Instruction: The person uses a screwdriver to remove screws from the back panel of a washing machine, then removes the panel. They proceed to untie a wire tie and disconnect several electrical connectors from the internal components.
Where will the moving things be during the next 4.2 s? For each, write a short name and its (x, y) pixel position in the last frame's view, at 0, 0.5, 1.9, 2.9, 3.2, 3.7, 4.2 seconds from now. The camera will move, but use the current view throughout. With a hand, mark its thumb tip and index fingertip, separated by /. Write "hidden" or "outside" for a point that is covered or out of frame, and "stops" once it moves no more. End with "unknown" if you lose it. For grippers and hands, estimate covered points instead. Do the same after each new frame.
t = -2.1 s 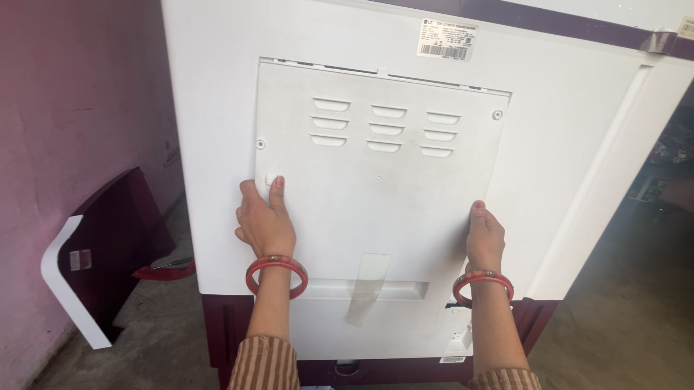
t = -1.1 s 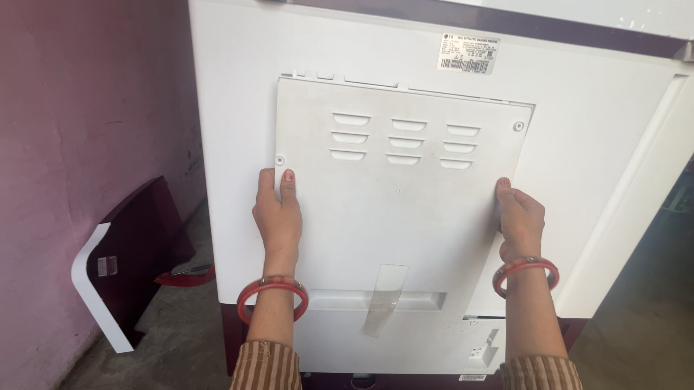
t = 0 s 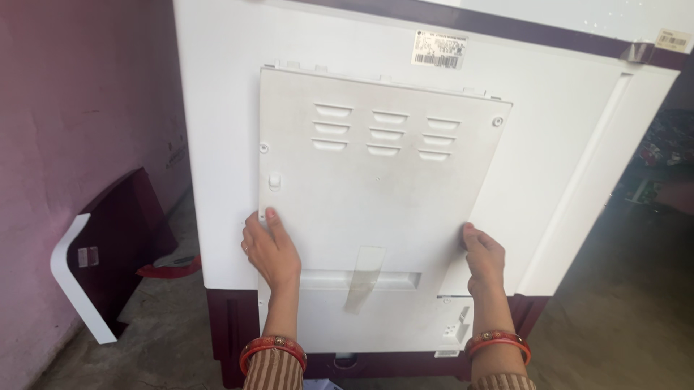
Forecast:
white vented back panel: (375, 217) (373, 210) (378, 201) (552, 227) (593, 236) outside outside
left hand: (270, 211)/(264, 214) (269, 230)/(267, 236) (268, 213)/(262, 218) (438, 214)/(430, 216) (468, 218)/(454, 217) (544, 222)/(531, 225) outside
right hand: (467, 225)/(465, 229) (451, 237)/(449, 239) (460, 224)/(463, 226) (642, 264)/(644, 263) outside/(691, 286) outside outside

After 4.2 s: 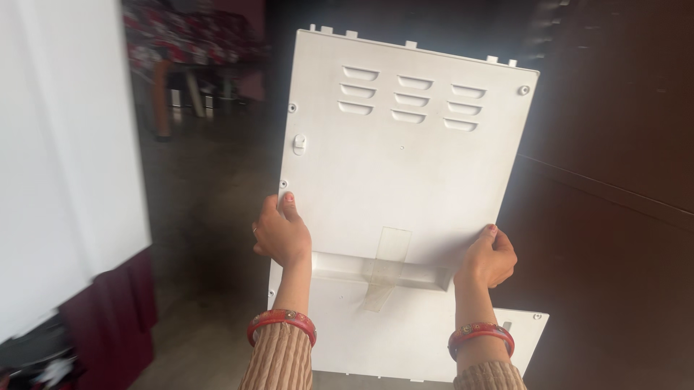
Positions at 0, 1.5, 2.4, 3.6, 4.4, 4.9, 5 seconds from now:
white vented back panel: (398, 202) outside outside outside hidden hidden hidden
left hand: (287, 197)/(283, 204) (558, 333)/(545, 313) (584, 362)/(545, 317) (385, 234)/(364, 186) (162, 230)/(121, 178) outside outside
right hand: (492, 227)/(488, 230) outside outside (476, 237)/(524, 231) (233, 202)/(277, 176) (59, 222)/(134, 192) outside/(86, 200)

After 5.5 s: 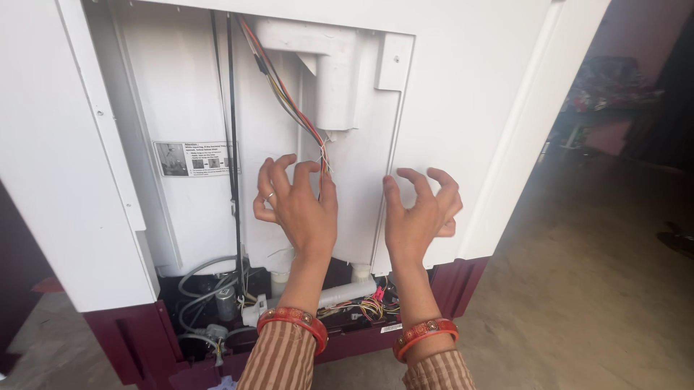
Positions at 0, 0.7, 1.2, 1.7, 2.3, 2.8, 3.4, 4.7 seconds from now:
left hand: (327, 180)/(319, 171) (319, 171)/(319, 169) (322, 172)/(322, 170) (329, 164)/(322, 172) (318, 173)/(318, 174) (324, 180)/(313, 177) (310, 171)/(313, 171) (313, 176)/(318, 170)
right hand: (386, 181)/(397, 176) (348, 161)/(344, 158) (331, 165)/(332, 162) (332, 165)/(329, 165) (322, 163)/(325, 163) (321, 163)/(337, 160) (331, 169)/(341, 158) (322, 158)/(316, 163)

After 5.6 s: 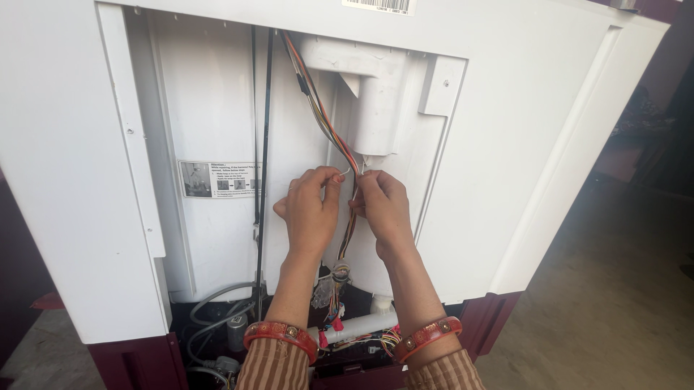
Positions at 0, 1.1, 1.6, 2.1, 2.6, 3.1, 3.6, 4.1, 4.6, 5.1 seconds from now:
white wire tie: (356, 170) (368, 174) (365, 168) (364, 169) (367, 160) (372, 161) (375, 163) (373, 164) stops
left hand: (337, 179)/(340, 178) (353, 170)/(350, 163) (366, 175)/(363, 176) (356, 169)/(358, 178) (357, 172)/(357, 170) (366, 173)/(363, 171) (364, 170)/(366, 178) (362, 168)/(361, 170) (360, 167)/(356, 176) (369, 166)/(363, 180)
right hand: (364, 175)/(355, 184) (366, 185)/(368, 173) (374, 193)/(366, 181) (369, 181)/(368, 174) (386, 170)/(384, 172) (387, 173)/(385, 172) (382, 168)/(383, 165) (381, 168)/(384, 163) (374, 162)/(379, 166) (378, 161)/(375, 163)

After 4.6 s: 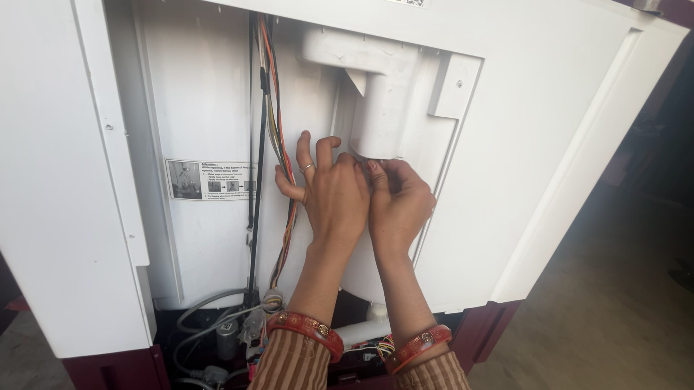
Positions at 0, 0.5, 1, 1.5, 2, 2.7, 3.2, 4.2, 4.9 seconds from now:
left hand: (358, 168)/(354, 177) (367, 168)/(361, 182) (360, 165)/(359, 168) (357, 173)/(360, 175) (358, 169)/(360, 168) (359, 169)/(363, 167) (363, 170)/(366, 171) (354, 163)/(358, 168) (362, 163)/(363, 164)
right hand: (374, 164)/(378, 167) (377, 162)/(374, 164) (384, 162)/(382, 166) (379, 166)/(383, 169) (387, 167)/(395, 165) (389, 182)/(395, 188) (384, 168)/(386, 170) (377, 163)/(372, 170) (383, 166)/(383, 164)

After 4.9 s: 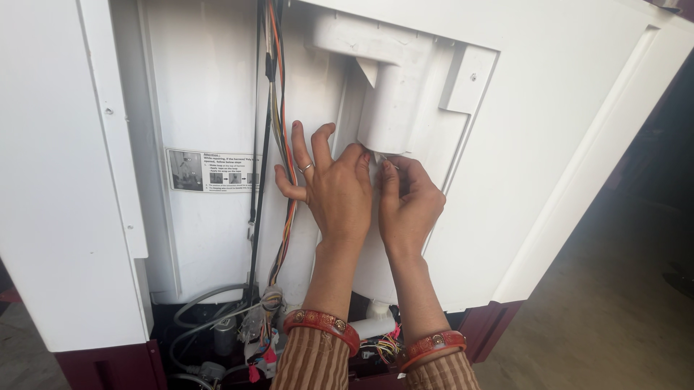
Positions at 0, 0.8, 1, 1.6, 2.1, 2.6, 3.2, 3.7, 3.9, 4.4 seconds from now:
white wire tie: (376, 157) (376, 154) (376, 153) (377, 155) (365, 151) (352, 162) (376, 187) (475, 210) (528, 233) (672, 332)
left hand: (366, 160)/(367, 161) (359, 152)/(359, 160) (358, 158)/(361, 158) (369, 158)/(362, 173) (350, 162)/(347, 171) (343, 171)/(340, 178) (366, 199)/(365, 208) (473, 228)/(473, 231) (516, 248)/(519, 253) (647, 353)/(646, 358)
right hand: (389, 164)/(389, 162) (392, 157)/(386, 159) (393, 156)/(384, 158) (388, 162)/(393, 157) (378, 165)/(377, 157) (361, 196)/(362, 182) (372, 217)/(370, 209) (472, 248)/(473, 243) (536, 264)/(536, 259) (674, 343)/outside

